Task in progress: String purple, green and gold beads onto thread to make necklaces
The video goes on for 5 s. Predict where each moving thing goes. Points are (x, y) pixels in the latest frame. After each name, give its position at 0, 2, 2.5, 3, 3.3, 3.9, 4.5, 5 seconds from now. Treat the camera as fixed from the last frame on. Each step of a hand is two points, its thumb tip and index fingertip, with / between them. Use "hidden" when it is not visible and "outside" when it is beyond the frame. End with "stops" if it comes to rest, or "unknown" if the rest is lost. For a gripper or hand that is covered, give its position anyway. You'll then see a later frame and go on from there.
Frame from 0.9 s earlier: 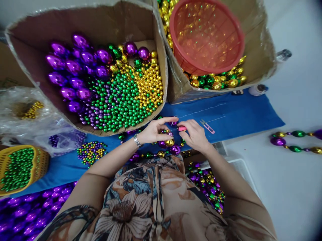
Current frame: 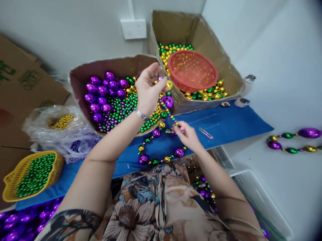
purple, green and gold bead necklace: (162, 127) hidden outside (244, 227) (244, 227) hidden hidden hidden
pink lighter: (180, 127) hidden outside outside (234, 172) (195, 145) stops
long white thread: (204, 118) (204, 118) (204, 118) (204, 118) (204, 118) (204, 118) (181, 131) (186, 128)
left hand: (169, 76)/(158, 60) (177, 133)/(180, 127) (188, 146)/(190, 139) (184, 152)/(184, 145) (181, 164)/(182, 160) (168, 171)/(175, 167) (177, 133)/(179, 131) (181, 132)/(180, 134)

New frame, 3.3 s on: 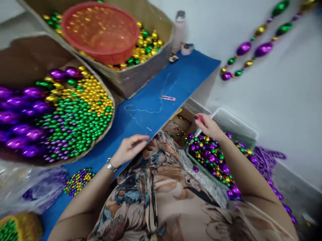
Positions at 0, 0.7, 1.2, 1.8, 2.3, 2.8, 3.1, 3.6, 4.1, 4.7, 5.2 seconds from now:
pink lighter: (199, 120) (162, 116) stops
long white thread: (146, 111) (146, 111) (145, 111) (147, 105) (120, 107) (132, 125) (142, 118) stops
short white thread scrap: hidden hidden (142, 140) (142, 140) (142, 140) (142, 140) (142, 140) (143, 139) (170, 129) hidden hidden
long beading needle: (170, 87) (170, 87) (170, 87) (170, 87) (170, 87) (170, 87) (170, 87) (170, 87) (170, 87) (173, 83) (177, 79)
left hand: (145, 144)/(147, 139) (129, 160)/(136, 152) (133, 115)/(135, 113) (133, 113)/(135, 116) (51, 145)/(57, 144) (120, 130)/(124, 133) (128, 135)/(130, 136) (128, 139)/(127, 134) (135, 143)/(135, 138) (135, 144)/(135, 139) (136, 144)/(137, 140)
right hand: (195, 122)/(194, 116) (135, 141)/(132, 142) (144, 117)/(145, 116) (149, 97)/(151, 99) unknown

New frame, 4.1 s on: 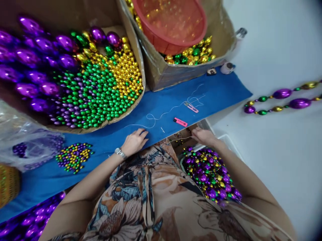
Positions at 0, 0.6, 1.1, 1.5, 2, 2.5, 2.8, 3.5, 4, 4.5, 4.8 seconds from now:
long white thread: (164, 114) (164, 114) (164, 114) (164, 114) (159, 119) (156, 120) (152, 120) (153, 120) (154, 120) (159, 117) (148, 116)
long beading needle: (199, 98) (206, 96) (212, 95) (147, 133) (118, 143) (118, 145) (117, 138) (118, 138) (119, 139) (120, 138) (121, 147)
left hand: (147, 139)/(148, 133) (148, 140)/(148, 134) (150, 140)/(151, 136) (140, 132)/(142, 128) (119, 139)/(123, 136) (120, 139)/(123, 136) (121, 139)/(124, 137) (122, 140)/(125, 138) (123, 141)/(126, 137) (124, 141)/(127, 135) (126, 138)/(127, 133)
right hand: (192, 136)/(193, 136) (204, 99)/(201, 98) (219, 93)/(223, 101) (156, 140)/(155, 141) (129, 127)/(129, 126) (126, 128)/(127, 129) (122, 137)/(122, 138) (123, 139)/(122, 140) (122, 138)/(122, 138) (130, 128)/(128, 129) (159, 108)/(153, 99)

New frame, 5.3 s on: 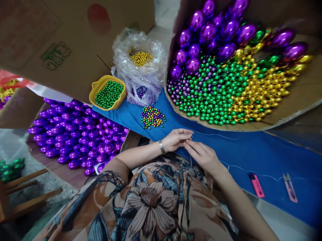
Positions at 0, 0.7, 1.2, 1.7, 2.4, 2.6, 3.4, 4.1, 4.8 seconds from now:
long white thread: (226, 165) (219, 156) (219, 153) (219, 153) (218, 152) stops
long beading needle: (191, 151) (168, 125) (166, 126) (164, 124) (165, 128) (165, 128) (163, 130) (160, 131) (163, 129)
left hand: (193, 136)/(193, 133) (158, 130)/(159, 125) (161, 128)/(162, 123) (160, 127)/(162, 124) (159, 131)/(161, 127) unknown
right hand: (191, 149)/(185, 145) (171, 134)/(169, 127) (170, 133)/(168, 128) (169, 131)/(164, 123) (170, 136)/(166, 131) (170, 136)/(167, 131) (167, 136)/(164, 131) (163, 137)/(161, 132) (167, 136)/(165, 130)

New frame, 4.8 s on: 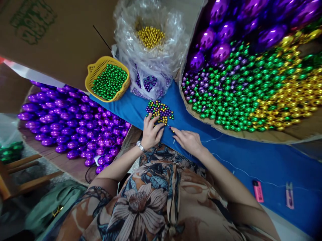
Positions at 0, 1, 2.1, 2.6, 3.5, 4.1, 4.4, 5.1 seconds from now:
long beading needle: (170, 127) (168, 127) (175, 121) (175, 122) (173, 118) (176, 116) (175, 117) (174, 120)
left hand: (162, 129)/(164, 125) (162, 128)/(163, 124) (171, 124)/(172, 119) (171, 125)/(173, 120) (169, 121)/(170, 115) (169, 118)/(170, 113) (170, 118)/(172, 112) (168, 118)/(171, 114)
right hand: (174, 136)/(171, 128) (171, 136)/(169, 127) (179, 131)/(178, 123) (176, 131)/(175, 121) (173, 128)/(173, 118) (178, 126)/(177, 118) (176, 126)/(175, 117) (177, 130)/(175, 122)

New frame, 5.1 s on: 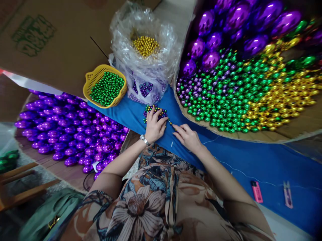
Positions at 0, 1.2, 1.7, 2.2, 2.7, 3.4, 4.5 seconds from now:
long white thread: (231, 168) (232, 169) (234, 171) (236, 173) (242, 169) stops
left hand: (165, 122)/(168, 118) (164, 120)/(165, 116) (166, 116)/(164, 116) (167, 117)/(163, 120) (165, 118)/(163, 122) (164, 126)/(165, 122) (163, 125)/(166, 122)
right hand: (174, 133)/(173, 125) (170, 127)/(170, 118) (170, 132)/(171, 122) (174, 132)/(170, 123) (174, 134)/(171, 128) (175, 133)/(171, 127) (174, 131)/(170, 125)

